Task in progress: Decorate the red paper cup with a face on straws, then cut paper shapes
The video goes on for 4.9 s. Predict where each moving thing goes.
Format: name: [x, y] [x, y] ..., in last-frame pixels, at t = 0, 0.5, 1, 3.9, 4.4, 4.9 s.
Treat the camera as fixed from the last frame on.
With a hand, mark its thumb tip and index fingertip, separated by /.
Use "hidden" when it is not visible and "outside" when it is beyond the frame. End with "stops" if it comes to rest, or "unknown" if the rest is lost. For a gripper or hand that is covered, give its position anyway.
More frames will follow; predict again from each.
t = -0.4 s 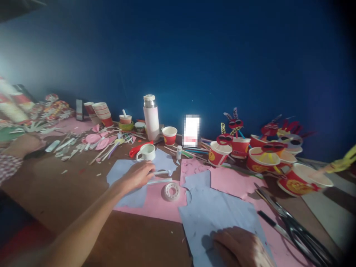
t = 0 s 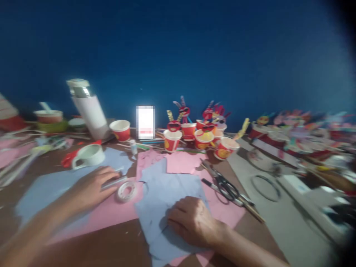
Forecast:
pink paper scrap with pen marks: [148, 159] [148, 159] [148, 159] [148, 159] [153, 163] [140, 156]
left hand: [117, 185]/[120, 177] [119, 175]/[124, 169] [148, 209]/[153, 193] [140, 173]/[143, 177] [139, 174]/[141, 179] [124, 153]/[129, 152]
right hand: [171, 221]/[174, 224] [177, 224]/[175, 207] [183, 205]/[181, 209] [169, 226]/[178, 233] [165, 235]/[178, 234] [164, 246]/[169, 233]

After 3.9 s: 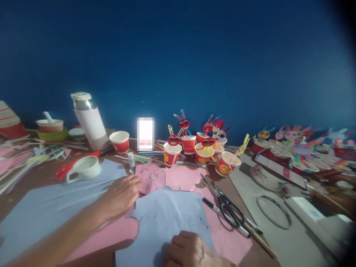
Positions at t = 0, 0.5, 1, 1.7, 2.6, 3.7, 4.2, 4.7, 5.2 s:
pink paper scrap with pen marks: [150, 178] [150, 179] [137, 173] [171, 211] [163, 214] [169, 217] stops
left hand: [136, 190]/[139, 194] [135, 191]/[137, 197] [121, 170]/[125, 168] [148, 236]/[156, 242] [145, 249]/[150, 257] [143, 233]/[147, 236] [145, 238]/[154, 237] [147, 249]/[154, 250] [146, 248]/[151, 255]
right hand: [164, 259]/outside outside outside outside [179, 223]/[173, 225] outside unknown

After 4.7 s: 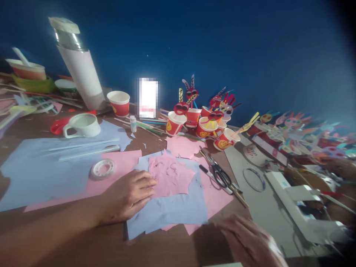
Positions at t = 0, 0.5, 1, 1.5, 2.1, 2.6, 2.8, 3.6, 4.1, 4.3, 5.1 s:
left hand: [150, 196]/[156, 197] [149, 195]/[154, 200] [148, 195]/[153, 199] [150, 191]/[155, 197] [147, 194]/[151, 197] [145, 195]/[151, 197] [146, 195]/[148, 198] [145, 197]/[147, 199] [145, 196]/[150, 198] [145, 195]/[150, 198] [145, 194]/[153, 192]

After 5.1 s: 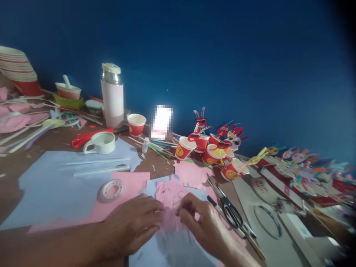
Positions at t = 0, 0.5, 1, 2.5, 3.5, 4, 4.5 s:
small translucent round cap: [178, 211] [164, 223] [157, 208] [164, 224] stops
left hand: [155, 226]/[163, 224] [167, 232]/[169, 223] [160, 213]/[163, 207] [161, 226]/[171, 224] [163, 229]/[171, 225] [153, 235]/[159, 239] [148, 243]/[169, 232]
right hand: [182, 209]/[182, 214] [168, 232]/[165, 234] [186, 225]/[179, 220] [186, 224]/[181, 223] [174, 237]/[165, 227] [180, 231]/[168, 228] [236, 199]/[230, 200]

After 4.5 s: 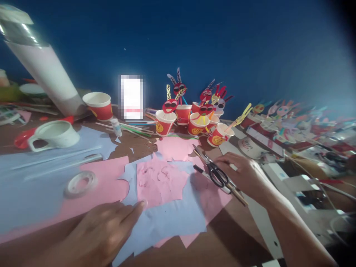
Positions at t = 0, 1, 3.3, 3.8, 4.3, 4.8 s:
black-handled scissors: [215, 172] [224, 163] stops
clear pen with black grip: hidden hidden [156, 220] [199, 162] [213, 181] [154, 166]
clear pen cap with black clip: hidden hidden [148, 221] [176, 163] stops
left hand: [126, 226]/[149, 210] [127, 219]/[150, 209] [138, 228]/[144, 213] [135, 225]/[144, 213] [126, 228]/[145, 210] [130, 219]/[144, 209]
right hand: [217, 163]/[213, 165] [225, 159]/[225, 156] [165, 222]/[158, 218] [202, 168]/[196, 159] [186, 165]/[184, 151] [143, 178]/[144, 183]

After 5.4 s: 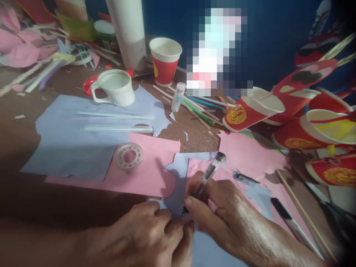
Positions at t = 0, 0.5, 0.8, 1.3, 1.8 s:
clear pen with black grip: [205, 181] [213, 181] [229, 189] [273, 266] outside
left hand: [170, 245]/[189, 234] [174, 242]/[193, 231] [187, 255]/[193, 237] [178, 238]/[182, 241] [171, 237]/[182, 237]
right hand: [189, 198]/[193, 210] [196, 198]/[195, 206] [206, 202]/[203, 205] [217, 241]/[216, 237] outside

